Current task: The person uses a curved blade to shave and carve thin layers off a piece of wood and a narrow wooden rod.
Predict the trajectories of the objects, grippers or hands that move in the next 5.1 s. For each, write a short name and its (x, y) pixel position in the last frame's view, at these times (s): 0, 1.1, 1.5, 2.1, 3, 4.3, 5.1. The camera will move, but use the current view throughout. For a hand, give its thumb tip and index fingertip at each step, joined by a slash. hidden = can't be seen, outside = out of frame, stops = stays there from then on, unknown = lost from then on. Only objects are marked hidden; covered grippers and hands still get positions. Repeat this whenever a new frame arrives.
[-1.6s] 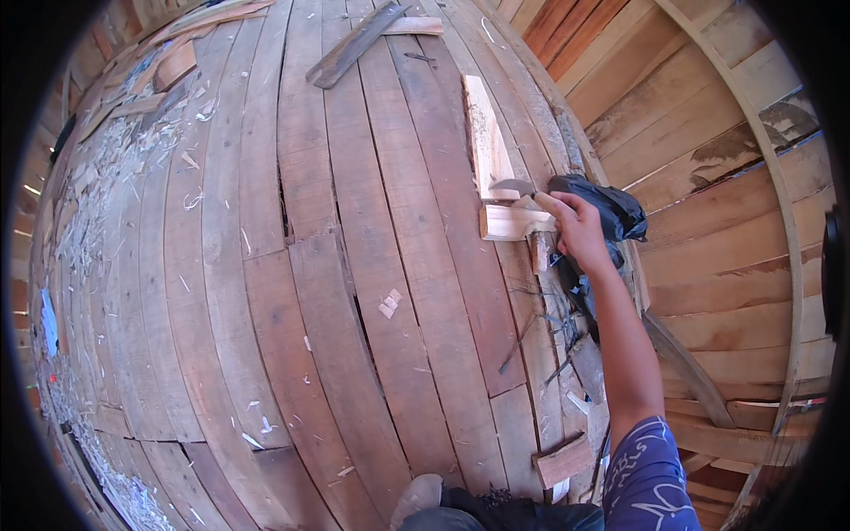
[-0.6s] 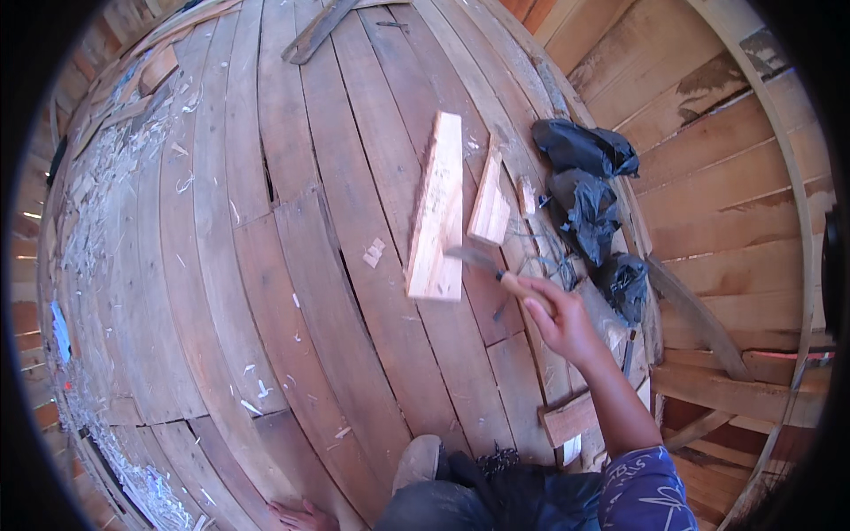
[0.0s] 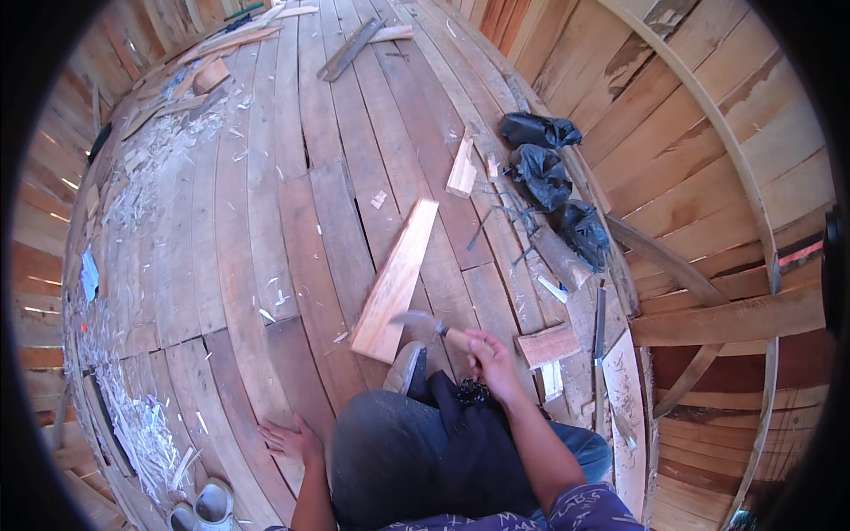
curved knife with wooden handle: (437, 327) (532, 382) (560, 390) (542, 389) (460, 373) (444, 406) (604, 313)
long tapered wooden plank: (397, 283) (398, 281) (384, 277) (434, 456) (444, 432) (420, 389) (437, 374)
left hand: (295, 415)/(261, 422) (370, 343)/(346, 327) (343, 302)/(337, 297) (321, 485)/(323, 496) (336, 477)/(316, 454) (373, 464)/(339, 462) (380, 465)/(350, 449)
right hand: (469, 342)/(465, 330) (545, 417)/(533, 406) (537, 426)/(530, 409) (526, 424)/(526, 407) (467, 420)/(477, 400) (458, 426)/(471, 410) (602, 333)/(606, 328)

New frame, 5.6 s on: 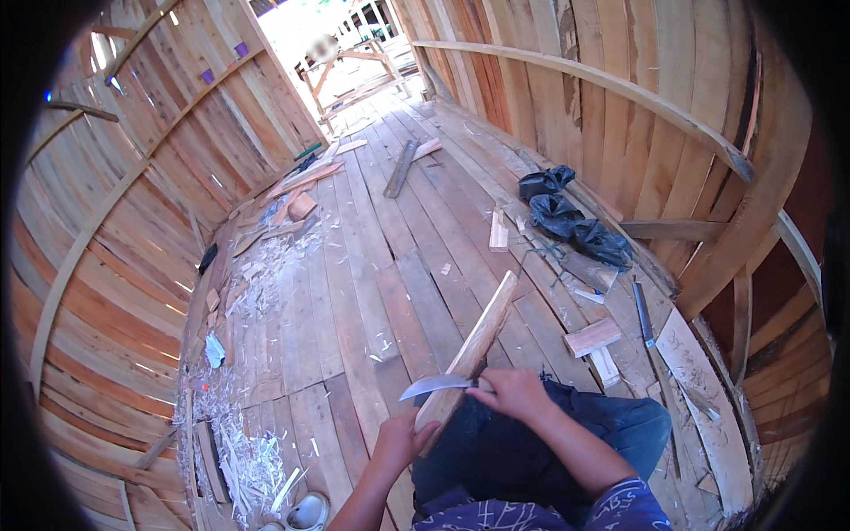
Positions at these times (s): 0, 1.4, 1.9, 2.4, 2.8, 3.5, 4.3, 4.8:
curved knife with wooden handle: (458, 384) (447, 391) (456, 380) (480, 359) (469, 371) (601, 273) (509, 339) (475, 367)
right hand: (468, 394)/(490, 385) (461, 404)/(482, 392) (466, 396)/(491, 385) (490, 370)/(514, 361) (479, 391)/(496, 387) (592, 286)/(598, 305) (515, 356)/(537, 359) (477, 385)/(502, 379)

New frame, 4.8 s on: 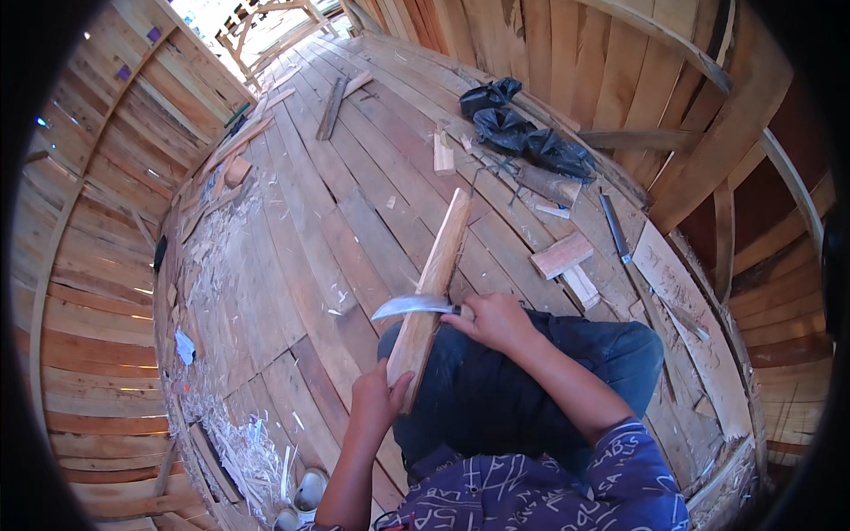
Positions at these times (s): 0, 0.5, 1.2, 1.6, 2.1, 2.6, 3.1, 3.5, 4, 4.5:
curved knife with wooden handle: (437, 305) (447, 293) (453, 294) (504, 271) (438, 332) (529, 263) (495, 242) (438, 317) (459, 290) (436, 311)
long tapered wooden plank: (429, 296) (437, 295) (447, 294) (423, 296) (446, 294) (449, 294) (442, 297) (447, 295) (437, 294) (439, 294)
left hand: (413, 375)/(391, 366) (420, 372)/(396, 366) (421, 374)/(398, 372) (409, 373)/(388, 372) (422, 383)/(405, 386) (425, 379)/(407, 382) (420, 386)/(401, 382) (420, 383)/(402, 383) (417, 377)/(398, 370) (418, 376)/(400, 373)
right hand: (443, 326)/(471, 315) (447, 311)/(475, 300) (457, 305)/(489, 294) (508, 291)/(521, 292) (447, 349)/(474, 340) (531, 277)/(542, 284) (497, 264)/(516, 265) (458, 329)/(480, 311) (468, 307)/(492, 298) (452, 325)/(473, 320)

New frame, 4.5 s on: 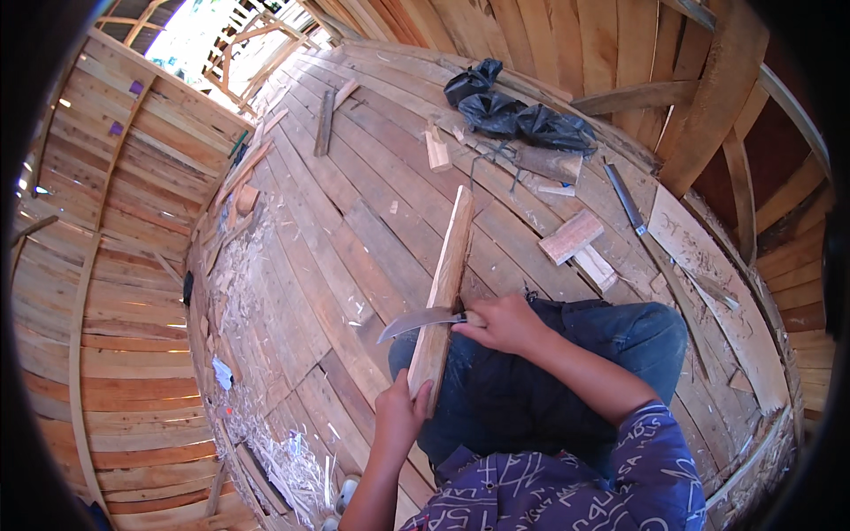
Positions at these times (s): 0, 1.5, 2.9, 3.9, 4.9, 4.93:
curved knife with wooden handle: (440, 316) (448, 277) (572, 210) (534, 245) (530, 267) (505, 284)
long tapered wooden plank: (442, 297) (442, 301) (473, 321) (465, 322) (468, 315) (466, 315)
left hand: (429, 382)/(412, 380) (428, 384)/(413, 382) (435, 425)/(432, 395) (432, 429)/(427, 400) (431, 413)/(425, 391) (431, 411)/(423, 391)
right hand: (456, 329)/(479, 320) (463, 291)/(489, 282) (575, 229)/(590, 243) (547, 254)/(571, 255) (544, 280)/(563, 288) (530, 296)/(551, 300)

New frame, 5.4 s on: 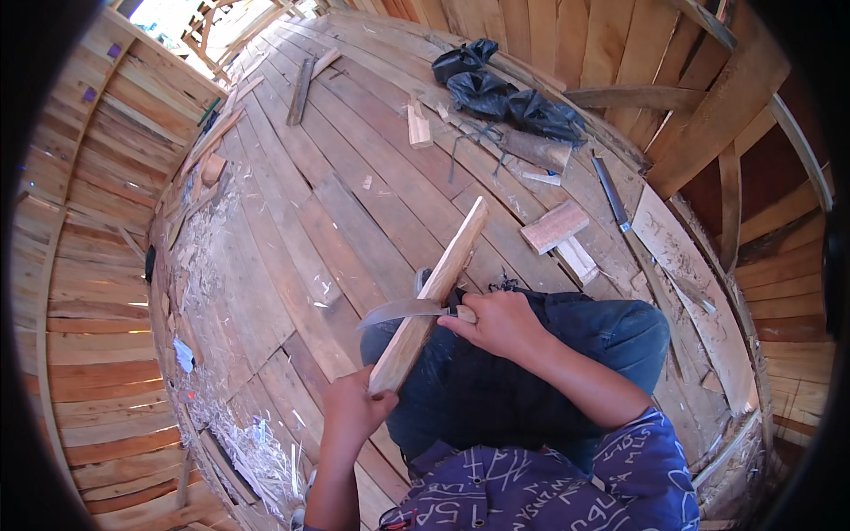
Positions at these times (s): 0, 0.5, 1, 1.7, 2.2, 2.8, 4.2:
curved knife with wooden handle: (428, 308) (544, 176) (448, 270) (449, 246) (551, 241) (490, 318) (478, 298)
long tapered wooden plank: (428, 300) (429, 294) (418, 304) (433, 284) (524, 296) (477, 319) (451, 320)
left hand: (395, 391)/(380, 378) (405, 390)/(380, 373) (407, 386)/(376, 374) (420, 376)/(390, 354) (491, 391)/(464, 366) (460, 406)/(427, 382) (444, 404)/(420, 382)
right hand: (439, 326)/(473, 318) (540, 201)/(557, 216) (457, 285)/(489, 269) (459, 263)/(496, 244) (576, 240)/(611, 227) (514, 339)/(542, 329) (491, 338)/(508, 345)

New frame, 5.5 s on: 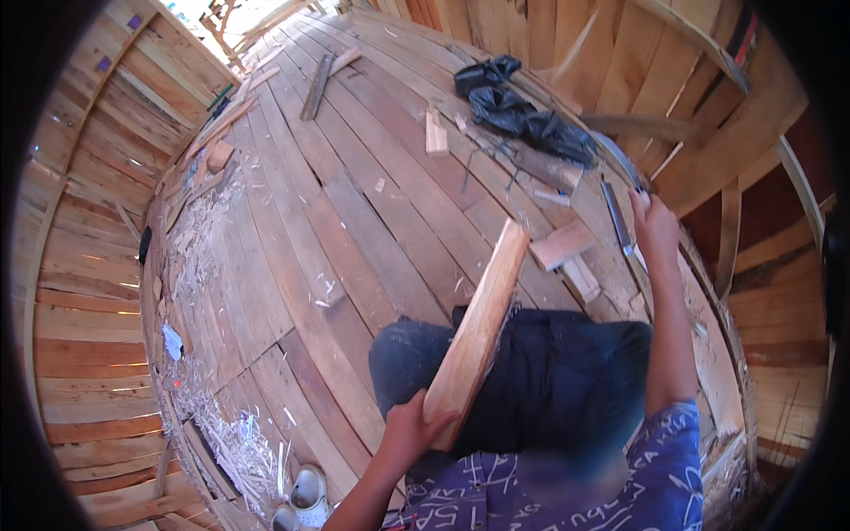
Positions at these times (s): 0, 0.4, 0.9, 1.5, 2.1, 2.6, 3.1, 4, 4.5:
curved knife with wooden handle: (628, 170) (478, 330) (485, 290) (466, 312) (599, 225) (445, 345) (475, 318) (452, 346) (474, 306)
long tapered wooden plank: (478, 335) (471, 333) (465, 333) (460, 337) (462, 336) (463, 330) (463, 325) stops
left hand: (458, 417)/(433, 400) (453, 413)/(426, 395) (445, 413)/(421, 398) (443, 416)/(421, 399) (446, 408)/(428, 391) (445, 405)/(428, 388) (452, 398)/(427, 385) stops
right hand: (621, 199)/(633, 207) (498, 343)/(517, 331) (497, 299)/(525, 295) (509, 296)/(534, 290) (605, 241)/(616, 257) (458, 360)/(487, 358) (488, 328)/(522, 312) (466, 361)/(499, 353) (511, 300)/(536, 287)

